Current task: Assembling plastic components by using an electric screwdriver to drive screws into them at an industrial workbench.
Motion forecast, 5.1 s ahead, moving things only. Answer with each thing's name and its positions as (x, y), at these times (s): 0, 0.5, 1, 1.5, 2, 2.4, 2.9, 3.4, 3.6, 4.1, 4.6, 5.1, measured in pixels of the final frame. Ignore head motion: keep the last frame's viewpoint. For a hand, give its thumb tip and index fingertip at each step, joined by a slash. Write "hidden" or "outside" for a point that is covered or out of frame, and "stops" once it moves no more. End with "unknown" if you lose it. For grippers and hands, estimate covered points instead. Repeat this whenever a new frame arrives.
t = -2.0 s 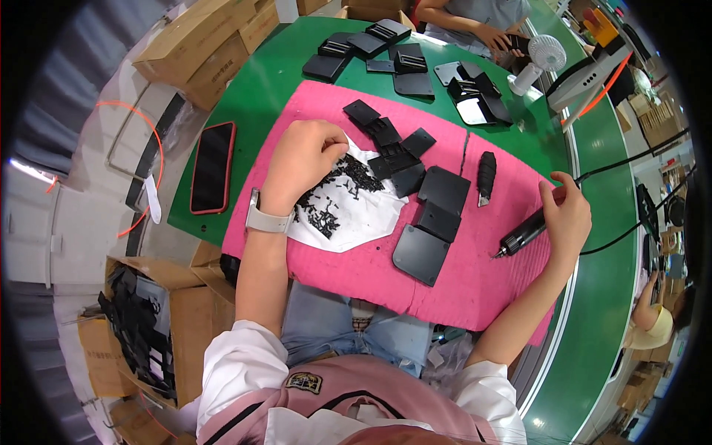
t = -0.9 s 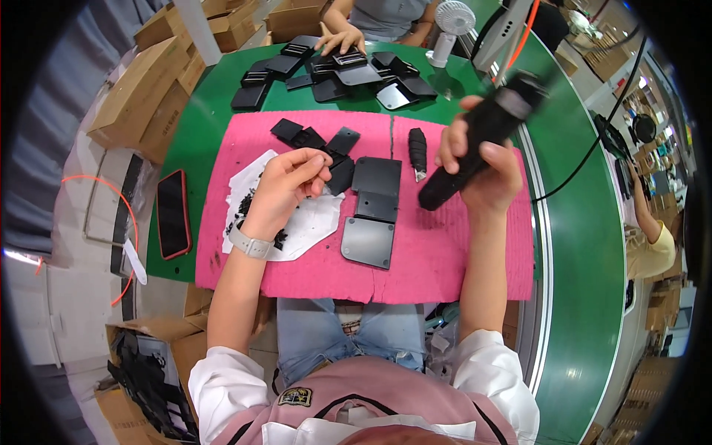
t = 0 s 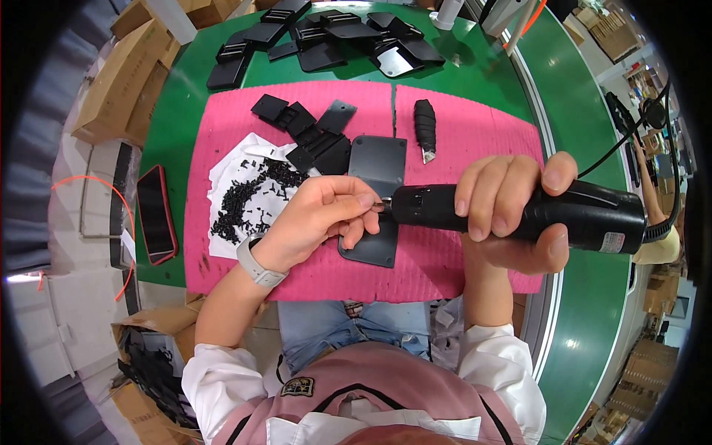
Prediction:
black corded electric screwdriver: (514, 211) (507, 229) (530, 188) (484, 174) (494, 144) (527, 183) (513, 175) (503, 181) (506, 172) (478, 147) (433, 128) (408, 140)
tiny black screw: (375, 205) (374, 203) (406, 204) (383, 212) hidden hidden hidden hidden hidden hidden hidden hidden
left hand: (368, 194)/(377, 209) (369, 201)/(376, 208) (348, 187)/(343, 164) (372, 199)/(368, 175) (366, 198)/(365, 178) (353, 186)/(353, 168) (372, 198)/(381, 191) (374, 206)/(381, 202) (373, 201)/(381, 198) (362, 186)/(350, 164) (363, 193)/(355, 189) (362, 188)/(354, 183)
right hand: (560, 254)/(557, 179) (546, 283)/(544, 201) (533, 198)/(514, 137) (470, 173)/(470, 127) (430, 162)/(440, 135) (554, 193)/(521, 137) (568, 169)/(536, 130) (562, 174)/(524, 133) (575, 153)/(533, 115) (460, 149)/(437, 104) (357, 156)/(376, 128) (336, 170)/(352, 141)

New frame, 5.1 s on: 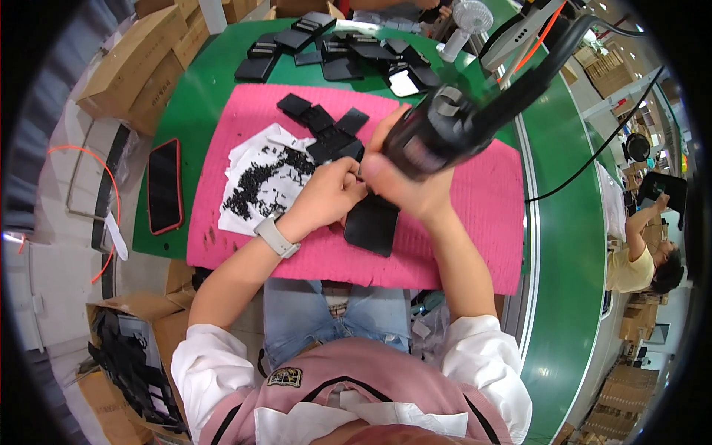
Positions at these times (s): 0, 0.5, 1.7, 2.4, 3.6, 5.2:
black corded electric screwdriver: (423, 139) (488, 169) stops
black hinged plastic stand: (375, 206) (388, 196) (177, 305) (113, 353) hidden hidden
black hinged plastic stand: hidden hidden hidden hidden (376, 60) (303, 114)
left hand: (367, 187)/(359, 183) (376, 206)/(367, 173) (154, 314)/(170, 313) (139, 360)/(139, 364) (238, 90)/(237, 85) (289, 108)/(294, 96)
right hand: (364, 156)/(379, 135) (481, 167)/(499, 152) (228, 284)/(233, 259) (279, 328)/(272, 323) (377, 60)/(380, 33) (375, 132)/(364, 118)

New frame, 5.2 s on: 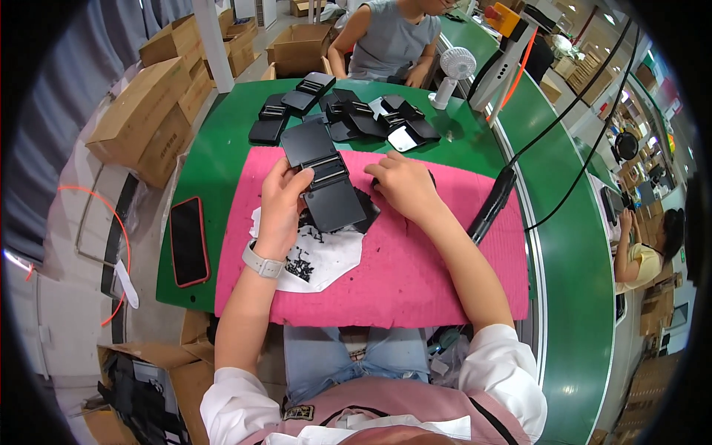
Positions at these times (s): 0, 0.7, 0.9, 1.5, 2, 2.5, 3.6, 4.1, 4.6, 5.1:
black corded electric screwdriver: (492, 206) (492, 206) (492, 206) (492, 206) (492, 206) (492, 206) (489, 198) (475, 218) (473, 233) (474, 211)
black hinged plastic stand: (323, 176) (350, 183) (350, 188) (360, 219) (387, 241) stops
small black plastic plate: (375, 185) (364, 182) (355, 190) (360, 223) (387, 238) (394, 238) stops
left hand: (308, 169)/(310, 157) (343, 189)/(335, 156) (338, 190)/(336, 158) (368, 210)/(368, 185) (311, 226)/(310, 211) (317, 214)/(312, 209) (356, 205)/(364, 198) (362, 214)/(370, 210) (366, 220)/(373, 214) (371, 231)/(369, 208)
right hand: (383, 185)/(372, 173) (365, 185)/(371, 159) (365, 185)/(375, 153) (373, 221)/(371, 204) (403, 236)/(413, 200) (420, 228)/(427, 215) (516, 190)/(483, 132) (529, 222)/(490, 185) (518, 257)/(483, 206) (516, 201)/(485, 168)

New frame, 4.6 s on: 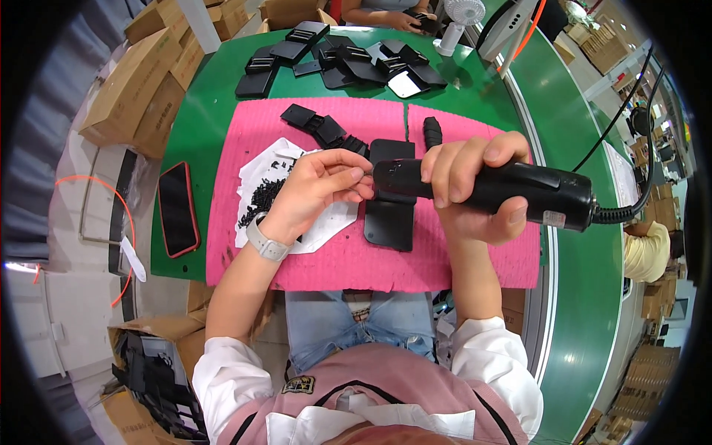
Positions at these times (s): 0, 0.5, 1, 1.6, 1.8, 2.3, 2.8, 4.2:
black corded electric screwdriver: (482, 187) (488, 160) (481, 144) (440, 116) (434, 113) (509, 144) (513, 158) (517, 148)
tiny black screw: hidden hidden hidden hidden hidden hidden (367, 185) (431, 186)
left hand: (359, 171)/(368, 165) (366, 184)/(364, 159) (377, 189)/(367, 161) (379, 192)/(373, 164) (379, 191)/(372, 163) (351, 176)/(354, 159) (368, 189)/(372, 176) (390, 201)/(385, 161)
right hand: (537, 222)/(494, 154) (535, 152)/(496, 110) (464, 140)/(452, 112) (394, 121)/(396, 114) (383, 126)/(388, 118) (497, 134)/(470, 114) (525, 142)/(494, 123) (530, 141)/(493, 119)

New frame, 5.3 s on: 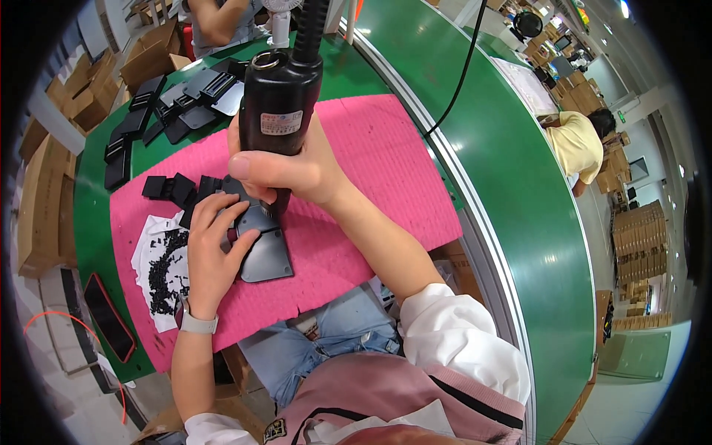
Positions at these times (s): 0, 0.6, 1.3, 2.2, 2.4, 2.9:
black corded electric screwdriver: (277, 122) (267, 132) (363, 115) (374, 138) stops
black hinged plastic stand: (256, 228) (258, 229) (249, 220) (194, 231) (212, 233) (250, 268)
small black plastic plate: (256, 221) (259, 222) (248, 214) (192, 223) (208, 225) hidden
left hand: (252, 234)/(244, 206) (253, 233)/(242, 208) (271, 243)/(236, 211) (174, 224)/(181, 195) (189, 225)/(199, 198) (233, 254)/(225, 247)
right hand: (231, 168)/(239, 154) (221, 178)/(234, 160) (327, 109)/(342, 79) (247, 246)/(223, 227) (251, 256)/(233, 247) (293, 332)/(295, 303)

